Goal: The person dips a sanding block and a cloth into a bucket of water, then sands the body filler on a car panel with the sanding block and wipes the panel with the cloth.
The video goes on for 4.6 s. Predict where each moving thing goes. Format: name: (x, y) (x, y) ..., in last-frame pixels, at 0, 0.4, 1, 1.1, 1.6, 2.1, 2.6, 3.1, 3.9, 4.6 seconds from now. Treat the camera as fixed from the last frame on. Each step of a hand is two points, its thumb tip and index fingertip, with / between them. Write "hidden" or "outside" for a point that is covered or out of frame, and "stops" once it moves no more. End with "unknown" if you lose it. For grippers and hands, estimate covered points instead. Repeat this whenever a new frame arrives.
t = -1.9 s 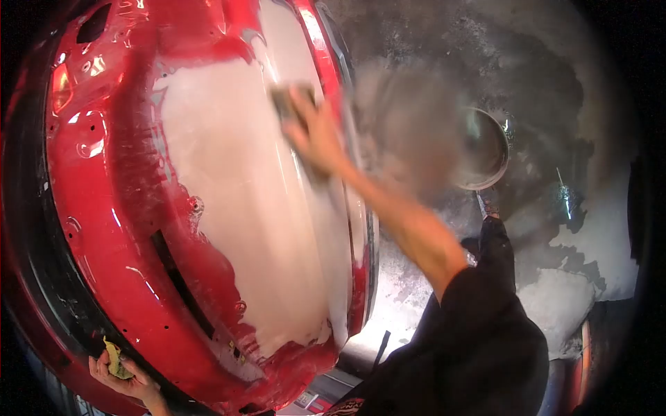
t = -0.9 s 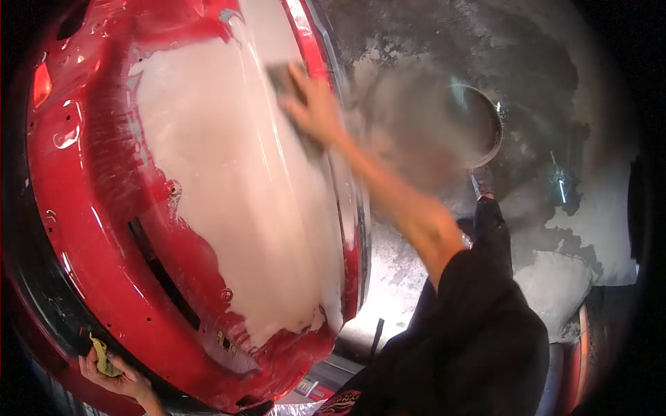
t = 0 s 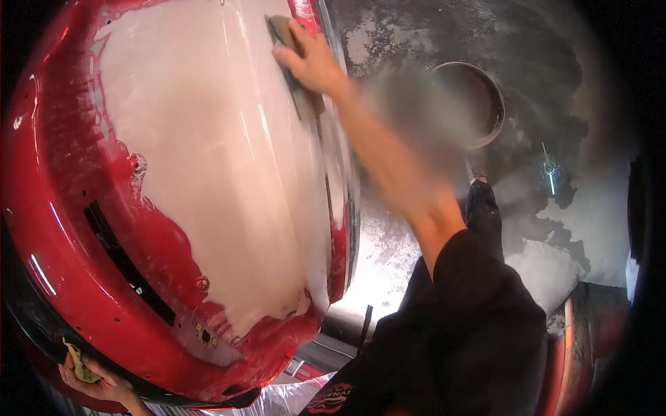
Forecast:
dark sanding block with sandpaper: (295, 64) (289, 157) (278, 81) (282, 77) (283, 83) (278, 65) (267, 38) (268, 20) (273, 108) (277, 63)
left hand: (83, 357)/(64, 356) (83, 357)/(64, 357) (80, 355)/(62, 354) (80, 356)/(62, 354) (80, 358)/(62, 356) (80, 359)/(63, 358) (82, 357)/(66, 355) (75, 349)/(62, 349) (78, 348)/(63, 350) (72, 346)/(61, 347)
right hand: (275, 51)/(293, 19) (277, 168)/(282, 123) (261, 79)/(275, 39) (262, 77)/(274, 37) (255, 62)/(269, 27) (253, 52)/(271, 13) (245, 25)/outside (245, 10)/outside (257, 114)/(258, 65) (252, 48)/(262, 13)

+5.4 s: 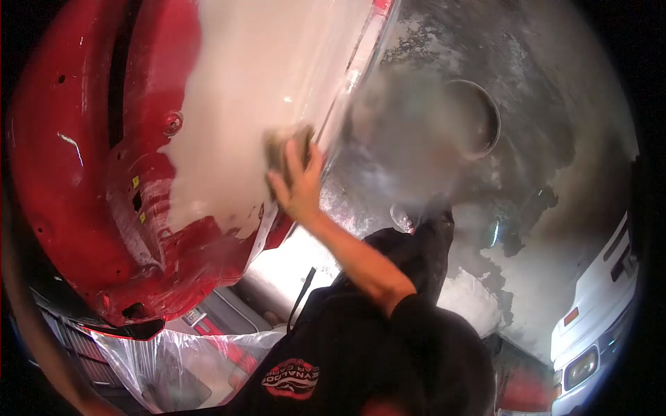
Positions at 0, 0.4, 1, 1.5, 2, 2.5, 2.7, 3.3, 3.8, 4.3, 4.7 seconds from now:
dark sanding block with sandpaper: hidden hidden hidden (295, 151) (330, 68) (359, 21) (350, 130) (399, 209) (389, 221) (413, 214) (427, 208)
yellow-green cloth: hidden hidden hidden hidden hidden hidden hidden outside (283, 182) (448, 126) (433, 104)

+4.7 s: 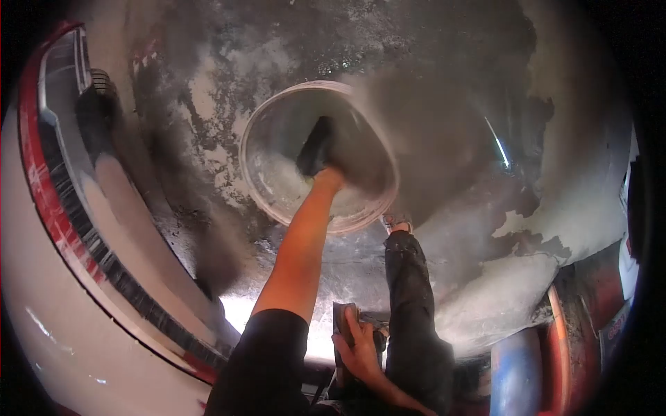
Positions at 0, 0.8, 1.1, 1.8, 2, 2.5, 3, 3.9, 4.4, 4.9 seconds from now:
dark sanding block with sandpaper: (347, 339) (327, 347) (334, 345) (73, 377) (104, 397) (83, 388) (88, 390) (25, 315) hidden hidden
yellow-green cloth: (217, 248) (50, 367) hidden hidden hidden hidden hidden hidden hidden hidden
left hand: (340, 174)/(336, 168) (65, 356)/(42, 339) unknown
right hand: (334, 340)/(349, 311) (317, 341)/(325, 314) (323, 338)/(329, 311) (77, 382)/(49, 355) (105, 395)/(78, 379) (77, 375)/(47, 358) (81, 377)/(52, 360) unknown

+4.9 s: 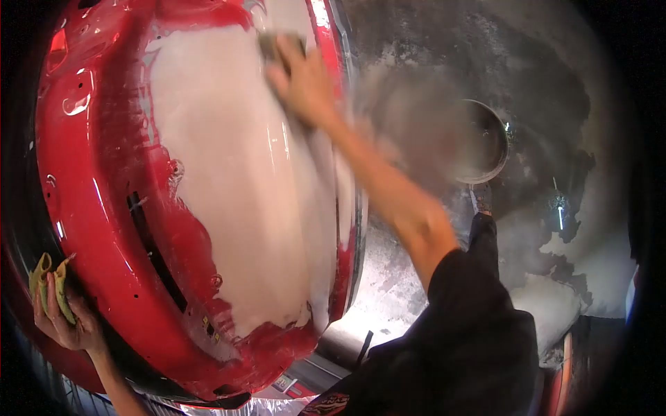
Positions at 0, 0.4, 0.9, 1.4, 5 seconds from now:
dark sanding block with sandpaper: (288, 75) (291, 98) (292, 118) (297, 158) hidden
right hand: (274, 86)/(283, 49) (276, 106)/(288, 70) (277, 129)/(290, 90) (282, 162)/(292, 122) unknown

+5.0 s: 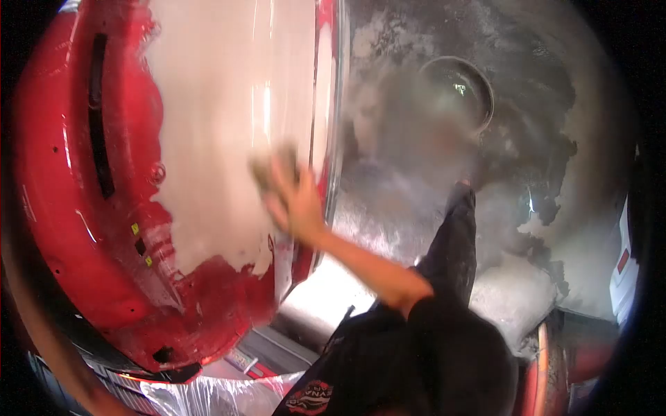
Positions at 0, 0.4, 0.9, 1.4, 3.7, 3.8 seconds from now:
dark sanding block with sandpaper: hidden (291, 24) outside outside hidden hidden

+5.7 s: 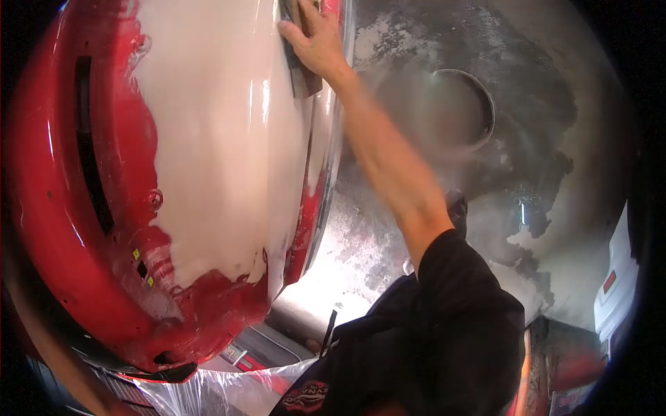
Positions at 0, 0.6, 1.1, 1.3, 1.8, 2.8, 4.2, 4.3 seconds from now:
dark sanding block with sandpaper: hidden hidden (296, 36) (281, 183) (293, 30) (421, 220) (454, 200) (451, 203)

